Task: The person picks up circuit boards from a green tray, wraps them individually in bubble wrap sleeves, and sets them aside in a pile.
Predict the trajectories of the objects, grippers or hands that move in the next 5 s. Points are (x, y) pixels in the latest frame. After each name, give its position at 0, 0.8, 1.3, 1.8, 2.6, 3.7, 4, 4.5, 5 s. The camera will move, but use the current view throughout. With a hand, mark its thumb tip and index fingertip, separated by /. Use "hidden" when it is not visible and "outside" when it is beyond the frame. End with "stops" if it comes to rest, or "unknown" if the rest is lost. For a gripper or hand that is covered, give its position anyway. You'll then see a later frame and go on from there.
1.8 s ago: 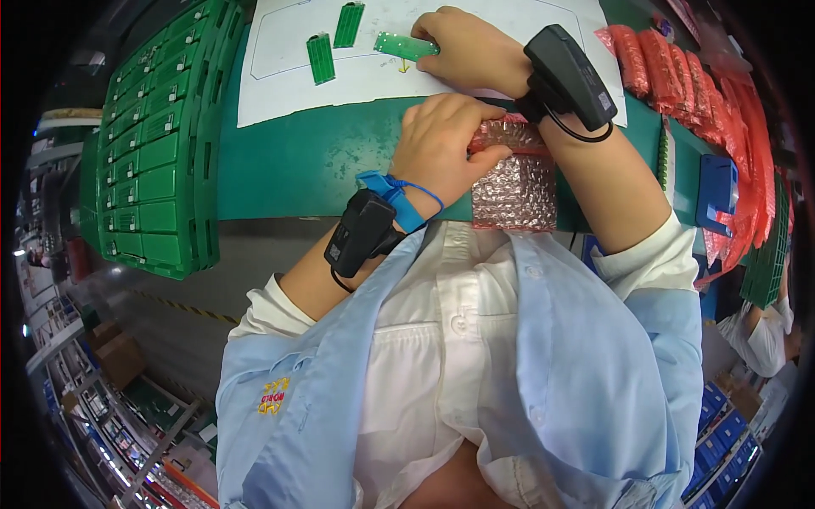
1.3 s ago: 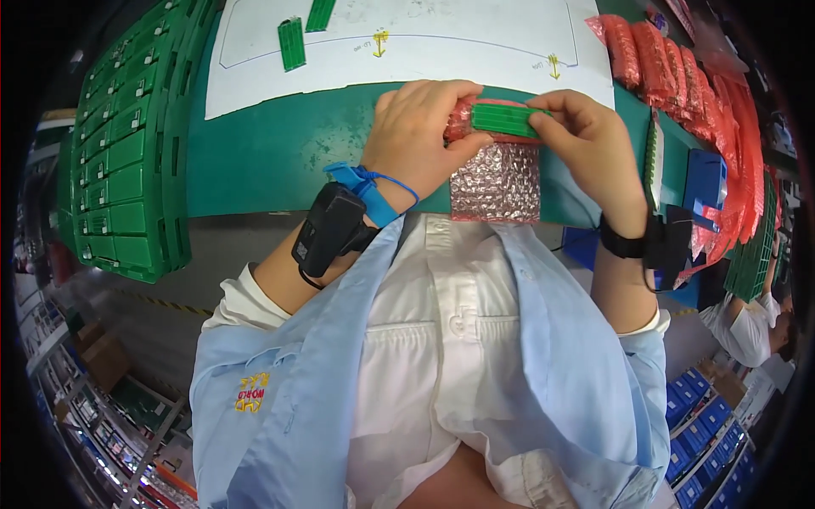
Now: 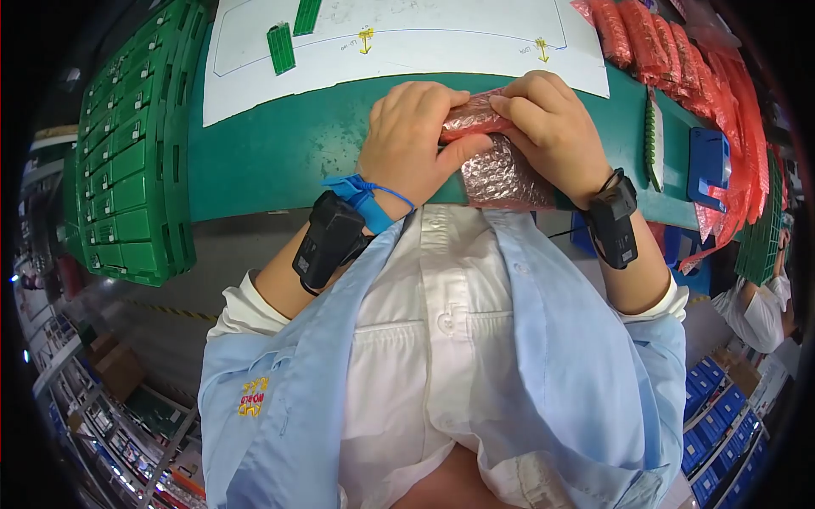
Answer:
pink bubble wrap sleeve: (494, 140) (514, 138) (501, 155) (497, 144) (496, 144) (524, 152) (524, 157) (500, 135) (485, 151)
green circuit board: (280, 48) (280, 48) (280, 48) (280, 48) (297, 48) (501, 114) (504, 127) hidden hidden
left hand: (471, 138)/(463, 101) (489, 205)/(504, 182) (487, 134)/(481, 109) (460, 128)/(448, 99) (264, 44)/(264, 40) (532, 100)/(573, 74) (536, 113)/(553, 73) (478, 150)/(474, 84) (457, 161)/(473, 113)
right hand: (502, 124)/(500, 104) (537, 123)/(506, 92) (527, 140)/(508, 93) (524, 134)/(518, 99) (524, 126)/(522, 96) (528, 130)/(539, 85) (528, 133)/(529, 92) (530, 129)/(516, 89) (514, 158)/(508, 122)

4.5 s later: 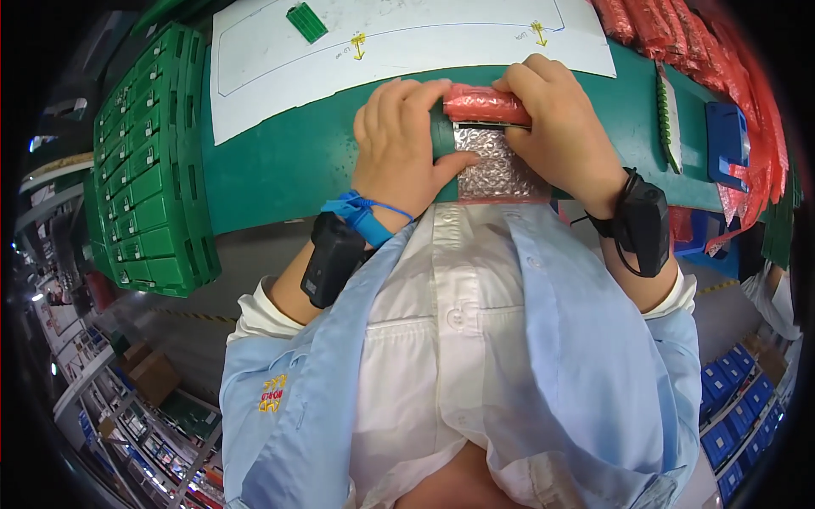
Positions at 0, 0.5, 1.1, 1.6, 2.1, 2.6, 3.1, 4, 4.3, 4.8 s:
pink bubble wrap sleeve: (490, 132) (478, 150) (491, 135) (505, 135) (520, 149) (519, 153) (517, 157) (474, 148) (498, 143) (501, 136)
green circuit board: (306, 22) (306, 22) (306, 22) (310, 11) (531, 120) (519, 123) (524, 133) hidden hidden hidden
left hand: (471, 150)/(456, 86) (454, 162)/(462, 114) (422, 101)/(386, 48) (306, 26)/(295, 13) (508, 127)/(522, 115) (504, 135)/(524, 120) (501, 153)/(512, 135) (463, 152)/(473, 123) (474, 157)/(481, 133) (480, 152)/(476, 124)
right hand: (521, 123)/(501, 85) (508, 153)/(496, 120) (513, 141)/(512, 93) (520, 144)/(542, 64) (526, 136)/(567, 54) (529, 143)/(546, 70) (538, 140)/(527, 95) (493, 177)/(488, 146) (514, 187)/(524, 177) (513, 130)/(523, 121)

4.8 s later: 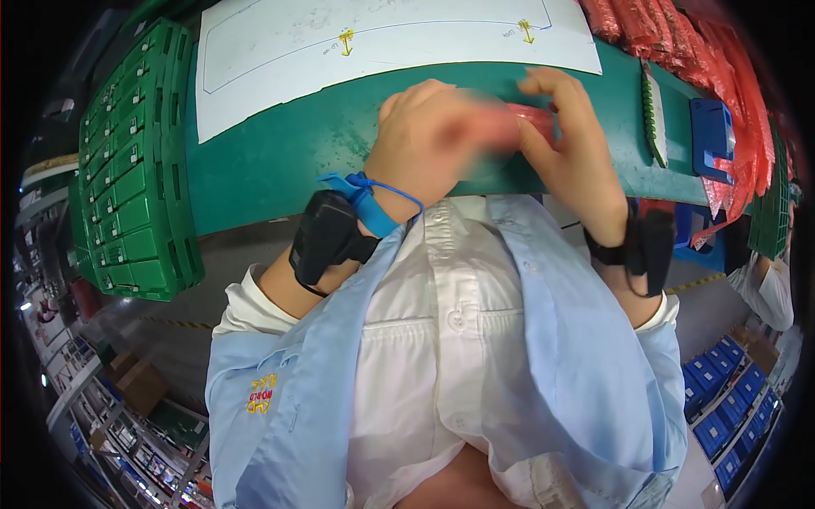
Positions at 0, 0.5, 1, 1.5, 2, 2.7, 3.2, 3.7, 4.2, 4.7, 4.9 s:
pink bubble wrap sleeve: (504, 127) (480, 136) (503, 95) (540, 74) (584, 83) (573, 83) (554, 96) (521, 100) (494, 105) (498, 110) (497, 112)
left hand: (482, 143)/(478, 114) (465, 156)/(430, 71) (497, 140)/(485, 83) (555, 69)/(564, 71) (609, 84)/(599, 84) (599, 89)/(589, 78) (577, 98)/(564, 80) (528, 105)/(524, 83) (485, 132)/(470, 74) stops
right hand: (516, 121)/(527, 112) (479, 162)/(475, 110) (505, 110)/(507, 57) (776, 194)/(774, 188) (756, 153)/(745, 155) (776, 153)/(770, 149) (731, 154)/(725, 156) (674, 136)/(666, 136) (501, 114)/(506, 129) (511, 117)/(513, 142) (500, 131)/(502, 151)

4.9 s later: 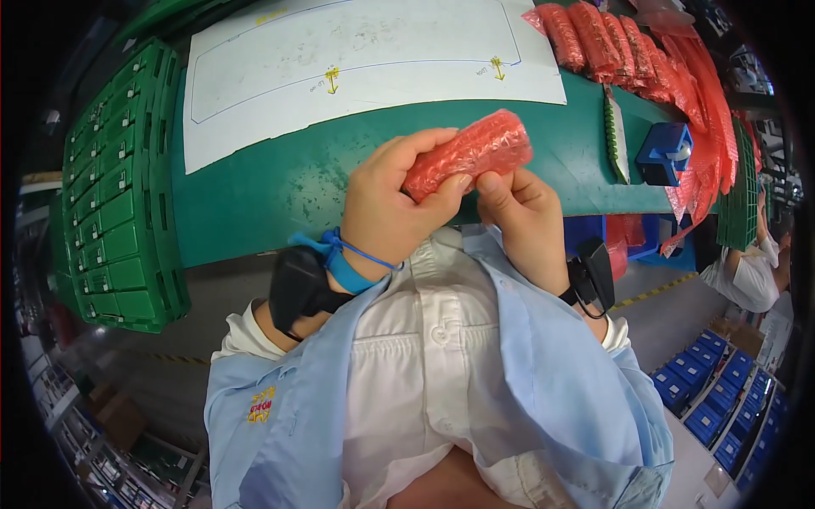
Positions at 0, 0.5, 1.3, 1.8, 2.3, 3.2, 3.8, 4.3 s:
pink bubble wrap sleeve: (469, 154) (474, 167) (573, 98) (700, 81) (702, 99) stops
bunch of green circuit boards: hidden hidden hidden hidden hidden (52, 250) (66, 236) (75, 228)
left hand: (460, 178)/(447, 130) (435, 153)/(466, 156) (506, 146)/(492, 80) (503, 149)/(505, 134) (505, 140)/(508, 129) (105, 264)/(73, 265) (104, 182)/(84, 183) (82, 253)/(73, 237)
right hand: (472, 176)/(473, 192) (469, 191)/(474, 165) (613, 121)/(610, 86) (694, 66)/(702, 62) (677, 110)/(671, 85) (515, 230)/(514, 226) (650, 216)/(645, 209) (491, 267)/(486, 262)

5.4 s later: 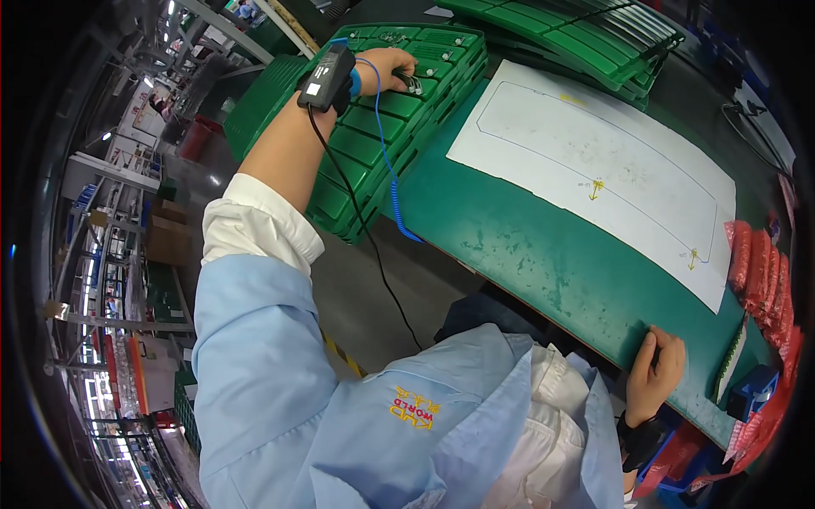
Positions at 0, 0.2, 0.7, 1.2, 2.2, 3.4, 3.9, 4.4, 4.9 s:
bunch of green circuit boards: (407, 81) (414, 74) (441, 53) (447, 40) (589, 164) (559, 148) (563, 152) (563, 152) (536, 141)
left hand: (403, 82)/(409, 65) (402, 86)/(405, 67) (425, 59)/(437, 37) (427, 51)/(445, 27) (572, 144)/(561, 133) (539, 127)/(526, 120) (529, 130)/(517, 117) (546, 163)/(540, 143) (536, 148)/(545, 134)
right hand: (655, 336)/(653, 331) (654, 340)/(654, 334) (658, 340)/(659, 335) (662, 340)/(663, 335) (676, 329)/(677, 326) (663, 317)/(664, 314) (668, 314)/(668, 310) unknown

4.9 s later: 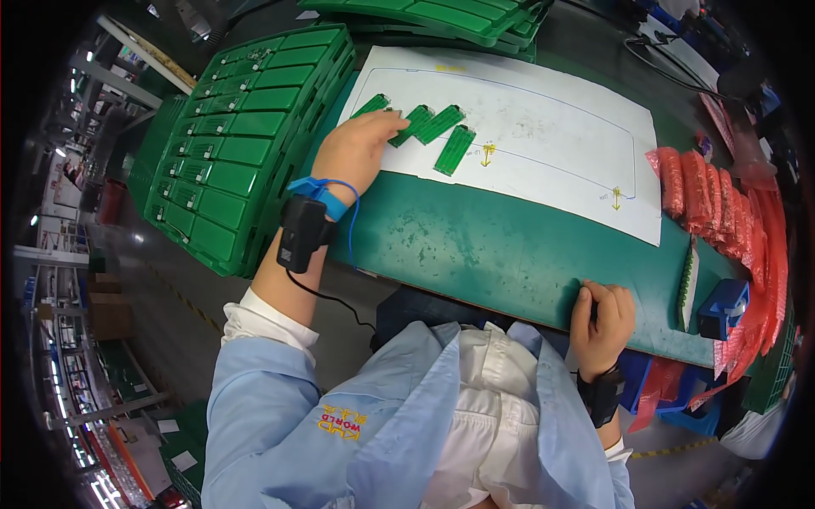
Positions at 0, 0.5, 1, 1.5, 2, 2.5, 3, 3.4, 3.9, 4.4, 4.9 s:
pink bubble wrap strip: hidden hidden (789, 315) hidden hidden (723, 236) (660, 287) (635, 262) (611, 284) (570, 248) (558, 247)
left hand: (391, 141)/(399, 121) (547, 236)/(563, 212) (647, 282)/(656, 268) (671, 266)/(675, 261) (650, 273)/(655, 262) (656, 293)/(656, 275) (578, 371)/(584, 358) (518, 329)/(522, 308) (516, 328)/(523, 298) (560, 334)/(541, 248) (528, 270)/(543, 244)
right hand: (588, 291)/(588, 288) (642, 291)/(646, 284) unknown

